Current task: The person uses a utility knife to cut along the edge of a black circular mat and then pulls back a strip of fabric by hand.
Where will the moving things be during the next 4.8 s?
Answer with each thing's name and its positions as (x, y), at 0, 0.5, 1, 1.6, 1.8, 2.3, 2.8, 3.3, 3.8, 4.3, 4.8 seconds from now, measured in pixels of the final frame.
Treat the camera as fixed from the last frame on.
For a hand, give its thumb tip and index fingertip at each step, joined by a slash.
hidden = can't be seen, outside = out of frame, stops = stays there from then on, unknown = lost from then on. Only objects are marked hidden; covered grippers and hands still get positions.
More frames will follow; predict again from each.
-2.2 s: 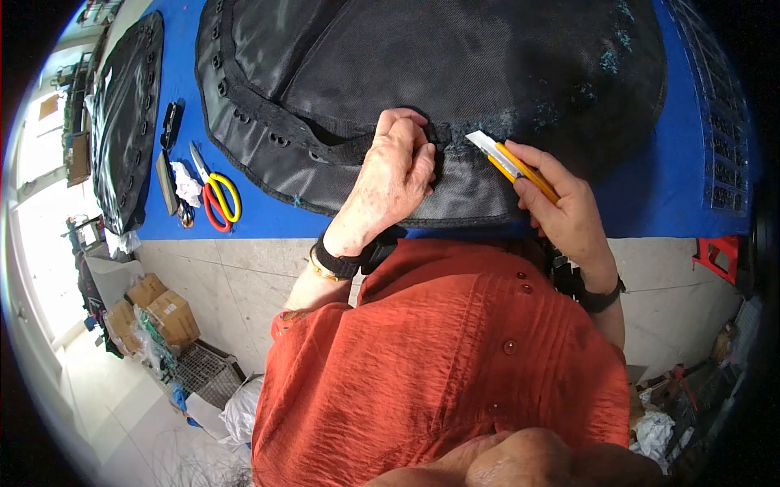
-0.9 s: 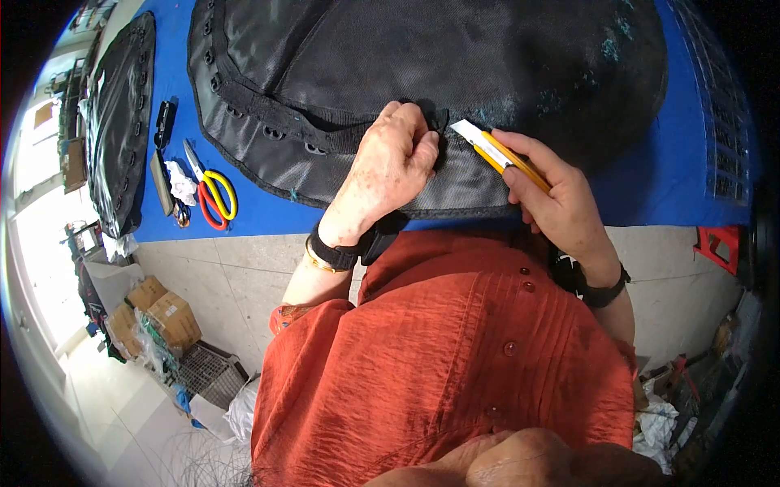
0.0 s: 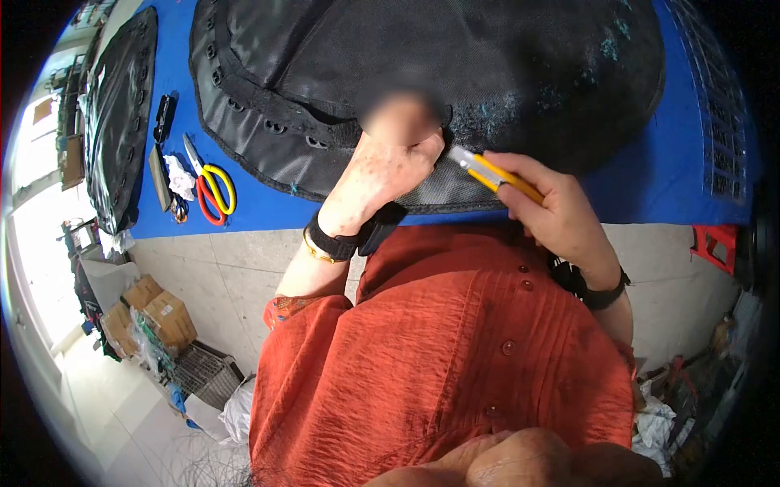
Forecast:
yellow utility knife: (494, 177) (513, 166) (508, 146) (502, 144) (497, 146) (490, 145) (496, 165) (496, 170) (493, 171) (498, 171) (502, 168)
black fabric strip: (300, 122) (307, 121) (303, 121) (301, 120) (299, 120) (297, 122) (302, 132) (269, 127) (266, 92) (295, 101) (301, 105)
left hand: (436, 129)/(418, 135) (451, 114)/(428, 111) (445, 117)/(440, 104) (434, 120)/(430, 117) (435, 120)/(432, 118) (435, 119)/(431, 117) (444, 119)/(431, 110) (352, 139)/(342, 125) (314, 95)/(315, 83) (458, 104)/(428, 99) (437, 113)/(425, 109)
right hand: (505, 191)/(493, 159) (521, 180)/(513, 148) (511, 164)/(505, 130) (505, 160)/(500, 125) (501, 160)/(494, 124) (496, 161)/(488, 126) (506, 181)/(493, 148) (507, 187)/(492, 152) (505, 188)/(492, 153) (507, 188)/(496, 154) (511, 183)/(498, 153)

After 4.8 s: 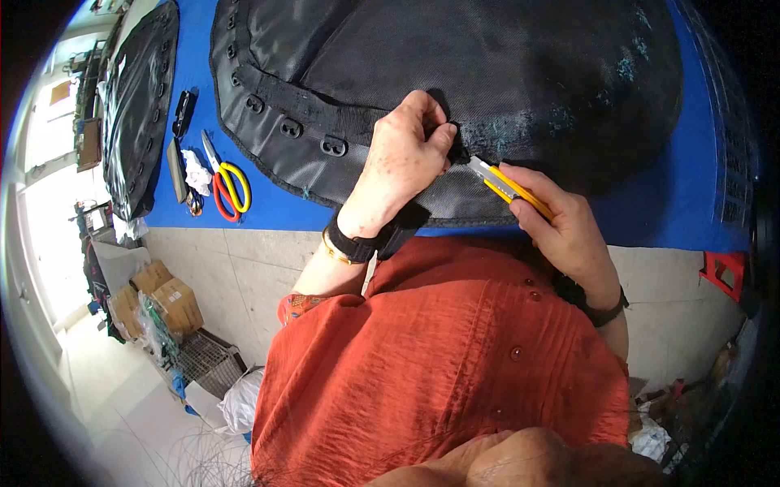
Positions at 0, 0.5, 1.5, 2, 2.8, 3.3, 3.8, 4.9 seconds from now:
yellow utility knife: (511, 187) (501, 159) (506, 182) (511, 187) (500, 159) (495, 158) (504, 183) (502, 161)
left hand: (451, 128)/(439, 124) (442, 132)/(433, 127) (443, 132)/(444, 124) (457, 133)/(440, 122) (444, 136)/(433, 134) (444, 136)/(433, 134) (447, 134)/(446, 127) (450, 144)/(438, 139)
right hand: (518, 203)/(508, 172) (509, 176)/(500, 139) (513, 197)/(503, 161) (519, 202)/(508, 167) (507, 176)/(501, 139) (501, 176)/(493, 140) (512, 198)/(501, 164) (507, 178)/(500, 141)

